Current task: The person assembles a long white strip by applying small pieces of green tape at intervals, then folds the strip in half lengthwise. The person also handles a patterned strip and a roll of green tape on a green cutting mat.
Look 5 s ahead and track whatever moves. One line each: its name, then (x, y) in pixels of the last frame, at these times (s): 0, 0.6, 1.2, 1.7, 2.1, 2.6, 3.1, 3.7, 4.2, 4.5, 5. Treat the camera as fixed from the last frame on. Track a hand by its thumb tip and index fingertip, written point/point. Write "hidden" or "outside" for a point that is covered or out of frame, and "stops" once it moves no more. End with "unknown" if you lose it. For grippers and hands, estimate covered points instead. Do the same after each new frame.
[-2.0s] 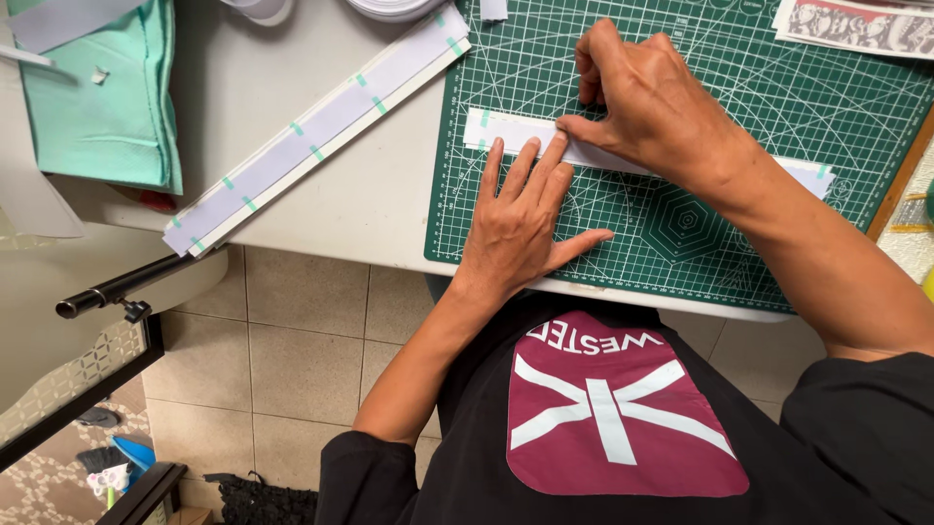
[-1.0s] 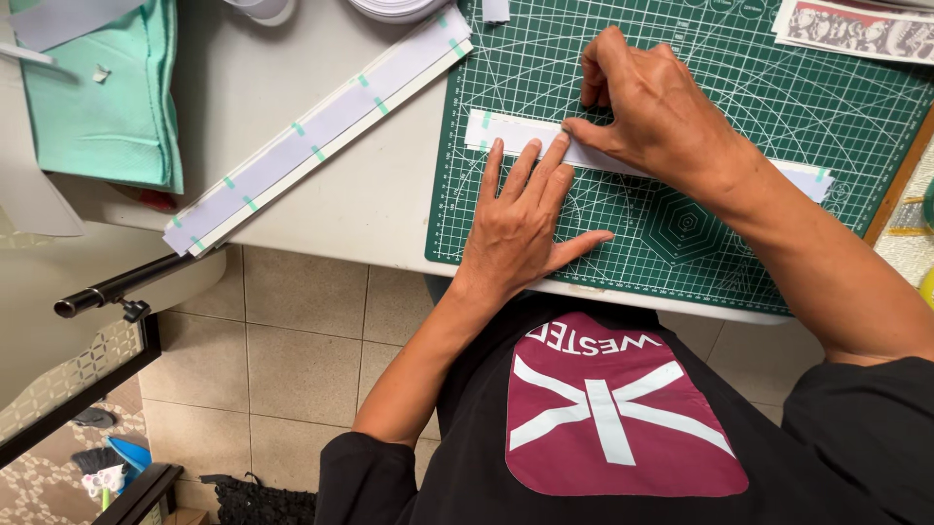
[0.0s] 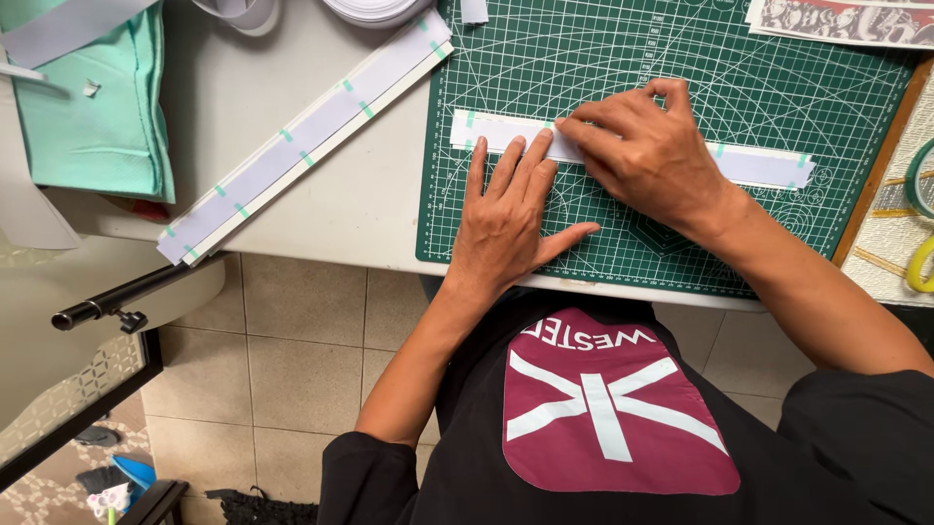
left hand: (598, 232)/(548, 163) (595, 237)/(545, 165) (584, 221)/(536, 156) (563, 216)/(513, 135) (561, 212)/(528, 145) (507, 168)/(501, 154) (539, 182)/(534, 179) (499, 184)/(524, 162) (501, 186)/(529, 164) stops
right hand: (580, 149)/(567, 125) (569, 162)/(552, 132) (587, 172)/(572, 142) (568, 166)/(564, 140) (556, 160)/(563, 125) (566, 168)/(589, 135) (562, 183)/(578, 145) (551, 122)/(551, 94) (542, 126)/(545, 103) (537, 132)/(544, 104) (532, 138)/(540, 103)

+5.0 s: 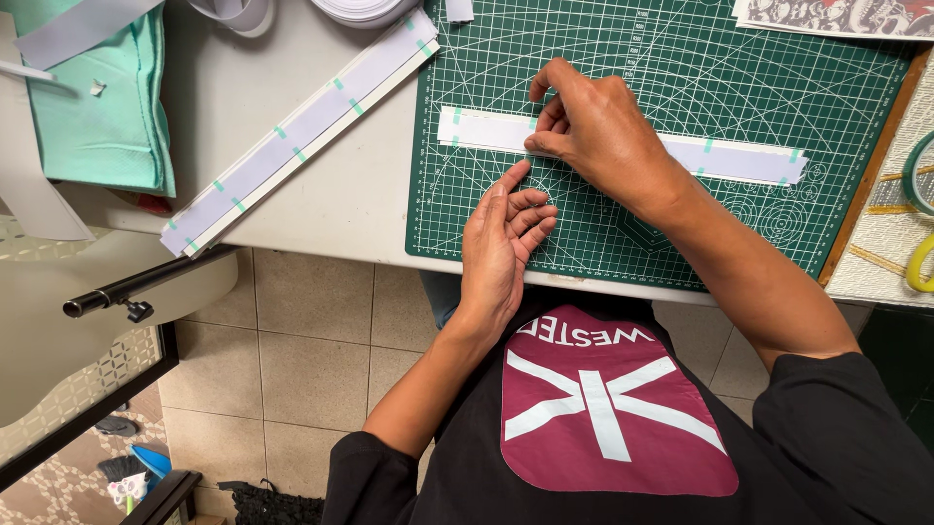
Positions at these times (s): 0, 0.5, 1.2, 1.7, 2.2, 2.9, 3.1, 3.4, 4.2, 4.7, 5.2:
left hand: (500, 188)/(528, 165) (498, 191)/(524, 173) (521, 134)/(519, 126) (522, 134)/(519, 128) (526, 132)/(520, 127) (525, 130)/(521, 124) (526, 133)/(522, 127) (521, 136)/(517, 130) (495, 135)/(490, 131) (672, 203)/(676, 163) (685, 221)/(683, 186)
right hand: (528, 136)/(536, 101) (524, 135)/(537, 102) (526, 145)/(533, 131) (536, 148)/(539, 139) (538, 149)/(541, 137) (565, 162)/(539, 142) (558, 167)/(538, 145) (543, 165)/(542, 144) (799, 183)/(815, 152) (750, 174)/(779, 136) (750, 182)/(783, 148)

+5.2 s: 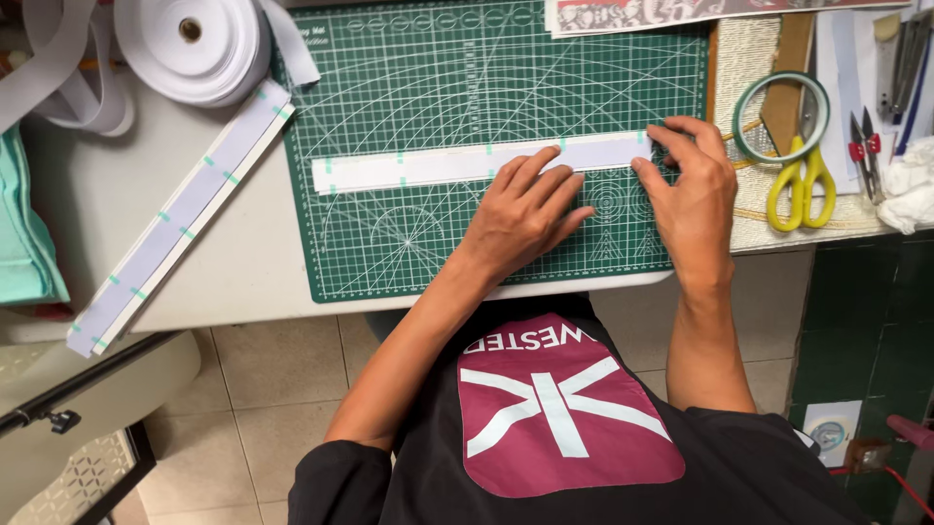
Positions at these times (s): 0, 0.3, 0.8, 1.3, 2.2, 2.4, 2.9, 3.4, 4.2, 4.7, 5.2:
long white ribbon strip with green tape tabs: (486, 162) (488, 162) (490, 160) (489, 165) (491, 161) (489, 162) (489, 162) (491, 164) (492, 162) (493, 169) (507, 159)
left hand: (587, 210)/(575, 179) (600, 222)/(583, 188) (617, 271)/(574, 247) (625, 182)/(642, 165) (639, 172)/(644, 170) (642, 173)/(645, 170) (645, 176)/(651, 172) (646, 179)/(652, 172) (645, 177)/(652, 173) (632, 192)/(648, 191) (659, 156)/(664, 137)
right hand: (635, 163)/(652, 127) (639, 163)/(657, 132) (657, 149)/(694, 105) (673, 153)/(719, 88) (684, 164)/(694, 147) (680, 164)/(681, 147) (676, 161)/(682, 147) (680, 161)/(677, 149) (688, 153)/(681, 141) (674, 159)/(677, 154) (680, 152)/(678, 146)

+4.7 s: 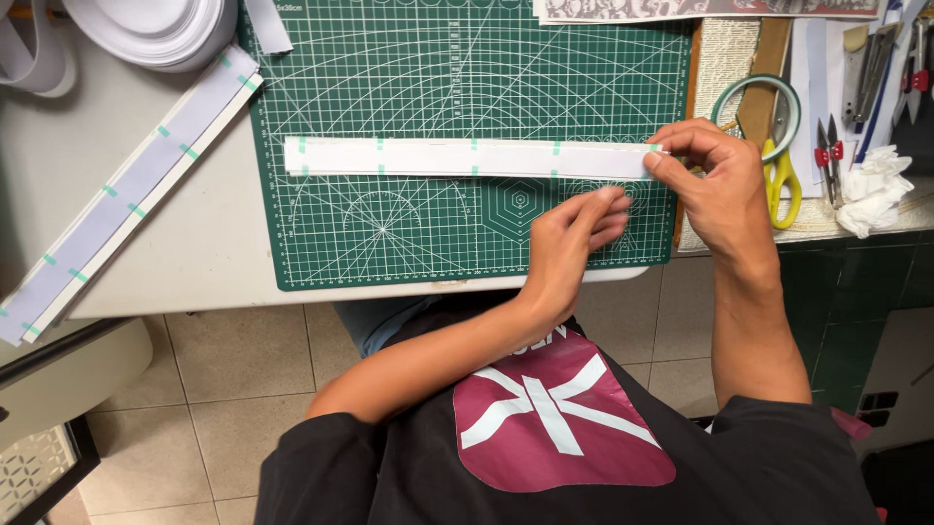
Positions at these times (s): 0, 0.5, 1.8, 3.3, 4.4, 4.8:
long white ribbon strip with green tape tabs: (474, 157) (482, 144) (488, 157) (494, 153) (530, 138) (512, 134)
left hand: (609, 189)/(625, 189) (638, 155)/(643, 136) (639, 146)/(646, 135) (661, 130)/(663, 123) (559, 88)/(564, 86) (528, 72)/(537, 70)
right hand: (651, 158)/(654, 153) (657, 151)/(655, 146) (662, 167)/(662, 164) (656, 153)/(659, 156) (646, 117)/(636, 89) (536, 111)/(533, 100)

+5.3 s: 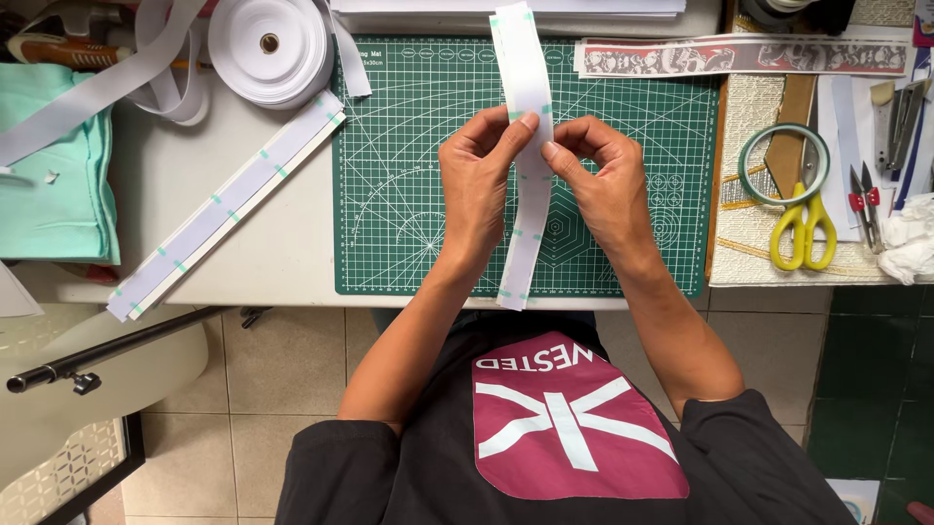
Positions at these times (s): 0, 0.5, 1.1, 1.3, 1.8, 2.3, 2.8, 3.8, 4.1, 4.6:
left hand: (526, 121)/(532, 110) (540, 126)/(541, 117) (550, 133)/(552, 121) (551, 132)/(554, 122) (558, 138)/(560, 128) (559, 141)/(560, 122) (546, 136)/(546, 126) (545, 142)/(536, 126) (544, 141)/(536, 128) (544, 139)/(542, 136)
right hand: (544, 150)/(544, 144) (577, 137)/(570, 121) (580, 132)/(573, 121) (577, 134)/(573, 122) (578, 134)/(573, 130) (573, 136)/(567, 127) (571, 132)/(566, 133) stops

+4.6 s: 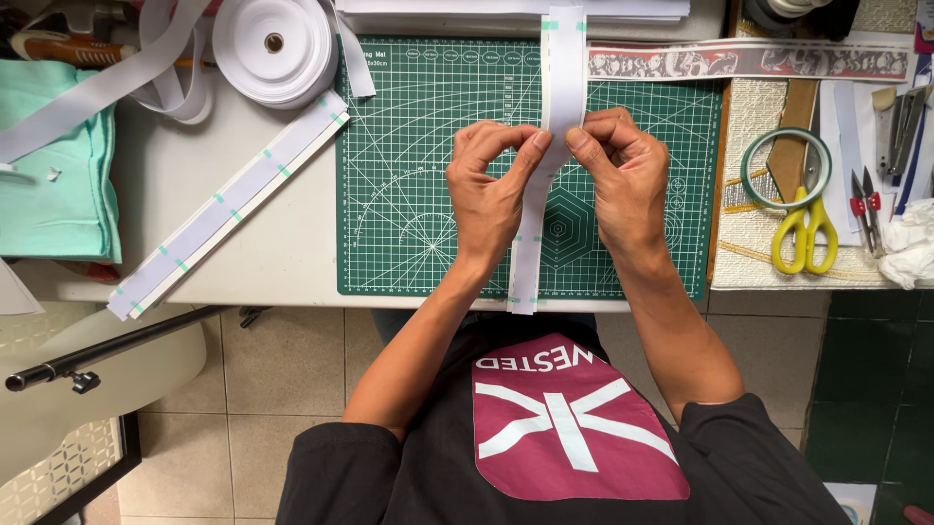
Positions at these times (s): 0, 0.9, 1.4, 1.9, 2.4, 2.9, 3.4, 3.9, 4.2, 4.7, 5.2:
left hand: (547, 141)/(545, 138) (538, 122)/(543, 123) (495, 103)/(514, 111) (523, 175)/(522, 157) (526, 179)/(522, 162) (528, 182)/(526, 164) (531, 184)/(529, 167) (530, 185)/(529, 167) (530, 185)/(530, 168) (491, 164)/(502, 158) (513, 199)/(509, 184)
right hand: (570, 135)/(566, 140) (578, 125)/(568, 101) (532, 157)/(537, 119) (560, 151)/(556, 125) (556, 184)/(555, 175) (555, 180)/(550, 176) (550, 184)/(548, 181) (547, 183)/(544, 182) (544, 187)/(540, 182) (544, 184)/(544, 188) (540, 188)/(540, 190)

